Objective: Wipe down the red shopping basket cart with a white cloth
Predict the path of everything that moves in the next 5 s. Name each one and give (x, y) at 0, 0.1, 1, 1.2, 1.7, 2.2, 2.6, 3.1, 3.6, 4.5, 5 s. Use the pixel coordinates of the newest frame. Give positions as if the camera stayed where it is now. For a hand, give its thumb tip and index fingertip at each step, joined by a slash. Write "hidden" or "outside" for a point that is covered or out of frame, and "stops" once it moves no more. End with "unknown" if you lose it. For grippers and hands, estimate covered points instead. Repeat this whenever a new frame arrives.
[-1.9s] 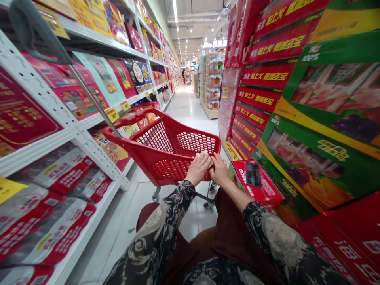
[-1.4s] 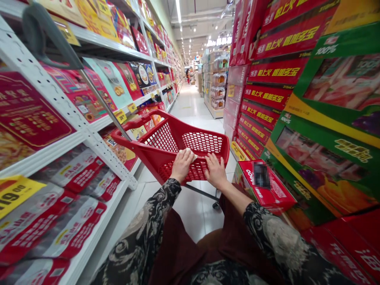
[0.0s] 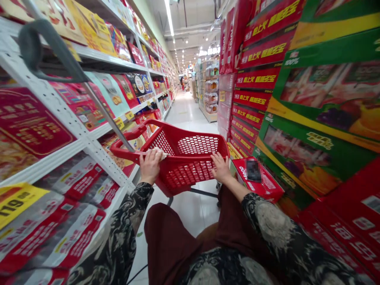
red shopping basket cart: (175, 156) (175, 155) (173, 152) (170, 150) (163, 153) (162, 156) stops
white cloth: (158, 154) (167, 155) (189, 154) (196, 154) (194, 154) (191, 159) (186, 159) (218, 154) (212, 155) (206, 156) (210, 155)
left hand: (159, 160)/(163, 152) (165, 161)/(170, 154) (187, 159)/(192, 153) (192, 160)/(198, 153) (191, 160)/(197, 154) (190, 162)/(190, 151) (183, 167)/(184, 157) stops
right hand: (215, 169)/(211, 156) (215, 169)/(211, 156) (210, 167)/(206, 154) (209, 166)/(204, 153) (205, 166)/(200, 153) (192, 166)/(188, 150) (189, 161)/(185, 156) (220, 160)/(216, 152) (214, 160)/(209, 152) (208, 161)/(204, 152) (213, 160)/(209, 151)

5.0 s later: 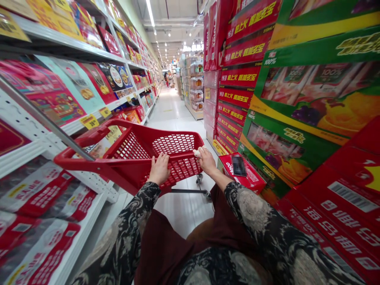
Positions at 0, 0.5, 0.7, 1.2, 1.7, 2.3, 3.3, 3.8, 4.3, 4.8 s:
white cloth: (197, 153) (190, 148) (190, 152) (184, 154) (200, 152) (182, 154) (181, 156) (185, 156) (191, 155) (201, 146)
right hand: (200, 158)/(196, 149) (191, 151)/(190, 144) (194, 152)/(192, 145) (189, 159)/(182, 154) (196, 159)/(194, 149) (186, 158)/(182, 153) (186, 161)/(182, 153) (189, 159)/(186, 151) (197, 158)/(194, 150) (203, 150)/(203, 139)

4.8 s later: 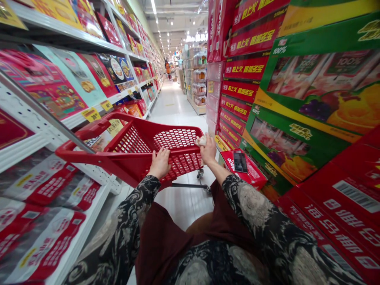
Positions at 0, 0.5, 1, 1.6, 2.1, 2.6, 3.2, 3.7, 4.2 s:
white cloth: (202, 141) (193, 148) (200, 148) (192, 150) (195, 146) (195, 148) (195, 146) (204, 143) (186, 143)
right hand: (205, 145)/(205, 134) (189, 154)/(185, 146) (202, 151)/(198, 144) (193, 146)/(194, 138) (198, 151)/(193, 144) (191, 153)/(184, 147) (195, 153)/(188, 145) (204, 149)/(200, 142) (191, 151)/(183, 142)

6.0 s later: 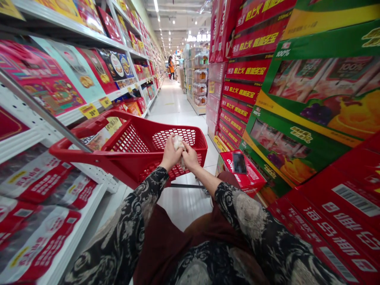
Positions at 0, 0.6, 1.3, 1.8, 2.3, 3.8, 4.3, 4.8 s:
white cloth: (178, 144) (180, 148) (166, 151) (141, 152) (114, 148) (152, 150) (149, 149) (183, 150)
left hand: (179, 148)/(176, 135) (181, 151)/(181, 139) (164, 155)/(169, 148) (139, 156)/(145, 147) (120, 157)/(121, 145) (150, 156)/(153, 147) (150, 157)/(153, 147) (182, 154)/(186, 146)
right hand: (182, 152)/(178, 142) (181, 145)/(182, 139) (186, 161)/(182, 149) (188, 161)/(183, 149) (189, 162)/(183, 149) (188, 161)/(184, 149) (189, 161)/(184, 149) (192, 159)/(189, 146)

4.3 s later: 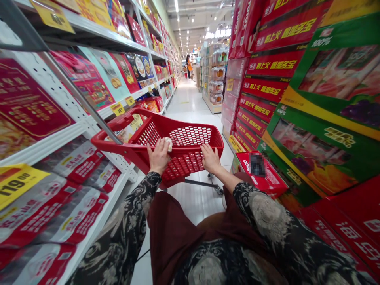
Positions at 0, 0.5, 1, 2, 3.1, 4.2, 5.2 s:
red shopping basket cart: (166, 146) (164, 145) (163, 145) (166, 135) (174, 133) (173, 135) (171, 135)
white cloth: (168, 144) (200, 148) (197, 144) (204, 142) (218, 148) (203, 148) (195, 142)
left hand: (169, 152)/(172, 143) (198, 152)/(202, 144) (196, 156)/(197, 143) (190, 148)/(187, 140) (194, 147)/(194, 135) (190, 149)/(191, 137) (191, 148)/(190, 138)
right hand: (205, 159)/(200, 146) (208, 157)/(205, 144) (198, 156)/(196, 143) (207, 147)/(204, 140) (218, 154)/(213, 148) (203, 155)/(198, 151) (196, 149)/(191, 144)

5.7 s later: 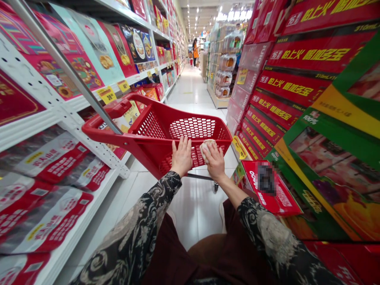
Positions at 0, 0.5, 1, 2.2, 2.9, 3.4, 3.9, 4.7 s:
white cloth: (208, 148) (213, 152) (214, 156) (192, 151) (183, 147) (169, 144) (161, 146) (136, 142)
left hand: (190, 155)/(192, 140) (195, 155)/(197, 141) (194, 157)/(197, 142) (179, 154)/(178, 138) (169, 154)/(168, 138) (155, 153)/(154, 136) (143, 155)/(143, 136) (118, 162)/(116, 142)
right hand: (207, 157)/(201, 151) (214, 159)/(208, 152) (217, 162)/(210, 156) (193, 159)/(187, 154) (185, 156)/(178, 151) (172, 152)/(164, 146) (163, 154)/(154, 148) (137, 152)/(126, 148)

